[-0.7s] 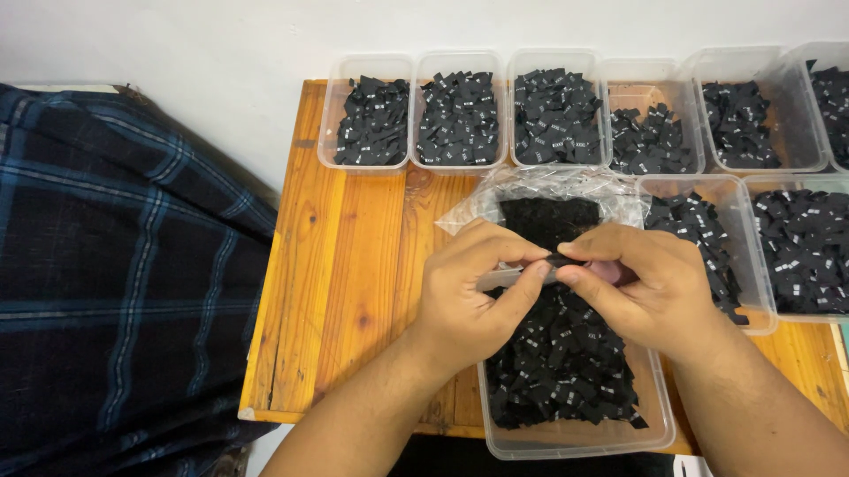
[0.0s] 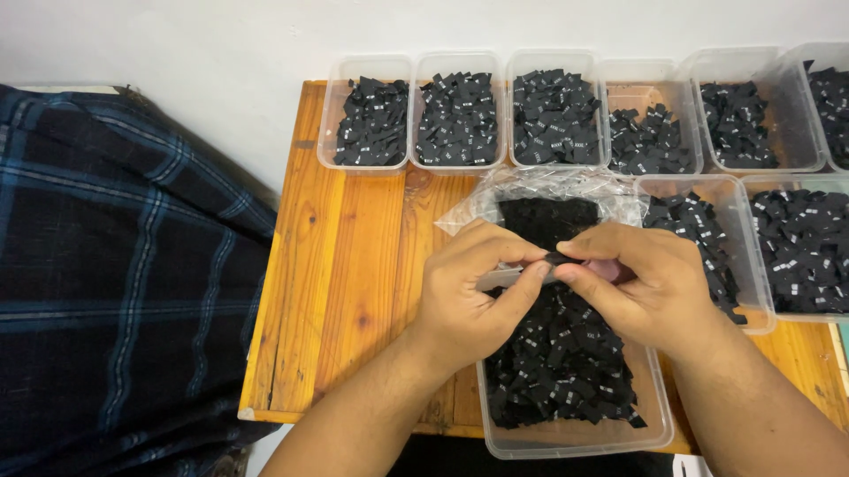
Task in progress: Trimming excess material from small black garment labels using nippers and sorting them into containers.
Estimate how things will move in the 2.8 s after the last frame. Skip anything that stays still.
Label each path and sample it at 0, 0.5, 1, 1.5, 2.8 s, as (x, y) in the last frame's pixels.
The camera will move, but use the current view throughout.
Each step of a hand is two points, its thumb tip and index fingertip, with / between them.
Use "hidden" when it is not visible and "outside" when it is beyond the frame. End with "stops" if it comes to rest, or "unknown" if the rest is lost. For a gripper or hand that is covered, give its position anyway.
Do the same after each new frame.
pink-handled nippers: (602, 269) (603, 269) (612, 263) stops
left hand: (543, 262)/(546, 262) (545, 262)/(545, 262) (539, 257)/(541, 251) (535, 257)/(540, 231) (532, 256)/(550, 234)
right hand: (559, 271)/(566, 249) (557, 272)/(565, 250) (572, 261)/(578, 242) (571, 269)/(583, 227) (577, 250)/(568, 241)

